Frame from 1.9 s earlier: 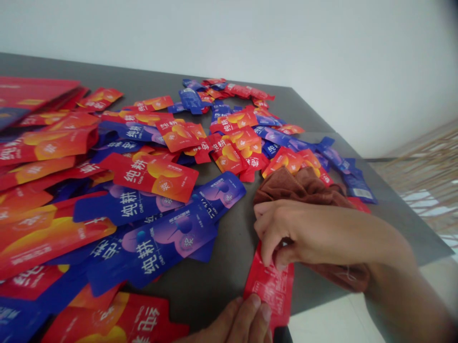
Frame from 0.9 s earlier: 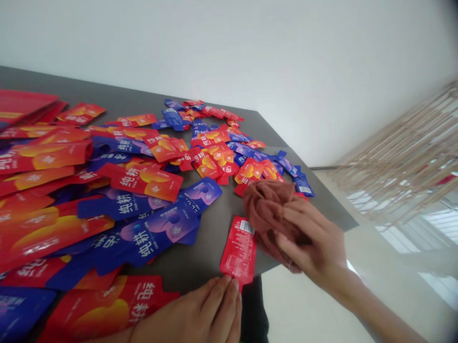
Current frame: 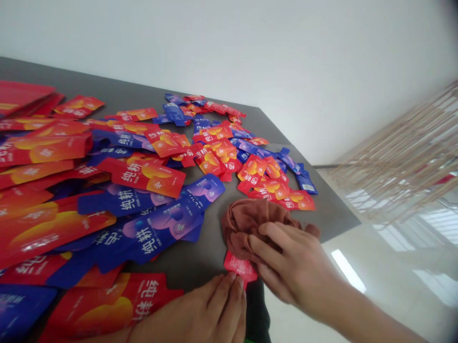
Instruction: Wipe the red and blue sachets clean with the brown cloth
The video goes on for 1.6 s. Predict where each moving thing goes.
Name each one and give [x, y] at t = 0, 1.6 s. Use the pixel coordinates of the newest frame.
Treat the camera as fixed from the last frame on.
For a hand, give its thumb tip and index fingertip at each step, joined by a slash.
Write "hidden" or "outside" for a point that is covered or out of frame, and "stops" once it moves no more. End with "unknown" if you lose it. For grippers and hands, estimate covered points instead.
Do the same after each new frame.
brown cloth: [256, 225] [291, 205]
red sachet with barcode: [241, 261] [248, 244]
left hand: [234, 315]/[246, 294] [229, 287]/[242, 290]
right hand: [256, 258]/[247, 246] [293, 201]/[294, 196]

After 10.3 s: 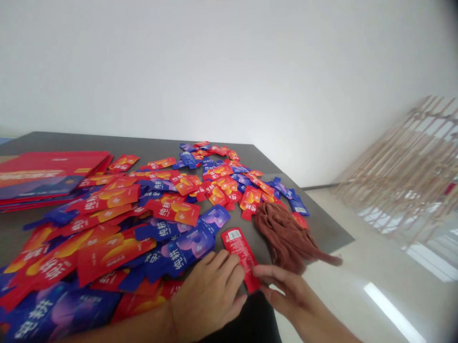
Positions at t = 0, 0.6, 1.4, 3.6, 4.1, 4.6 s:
brown cloth: [288, 238] [282, 243] [286, 246] [280, 237] [276, 231] [262, 273]
red sachet with barcode: [240, 255] [238, 255] [235, 255] hidden [245, 259] [246, 240]
left hand: [244, 293]/[243, 277] [248, 320]/[255, 302] [259, 319]/[270, 298] unknown
right hand: [264, 289]/[252, 271] [267, 234]/[268, 217] [273, 235]/[272, 224] [274, 247]/[274, 221] [274, 243]/[264, 228] [253, 280]/[242, 270]

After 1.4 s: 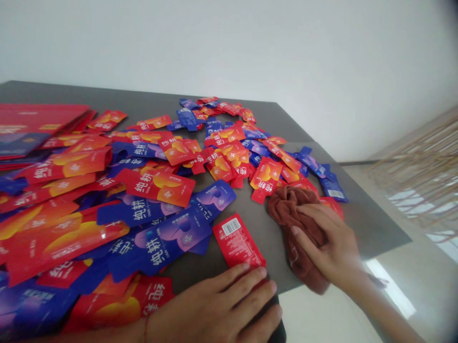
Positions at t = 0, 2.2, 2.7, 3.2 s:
brown cloth: [301, 229] [295, 218] [291, 212] [269, 254]
red sachet with barcode: [238, 246] hidden [250, 254] [255, 230]
right hand: [292, 227]/[293, 212] [291, 241]/[296, 209] [294, 240]/[282, 220] [258, 290]/[244, 272]

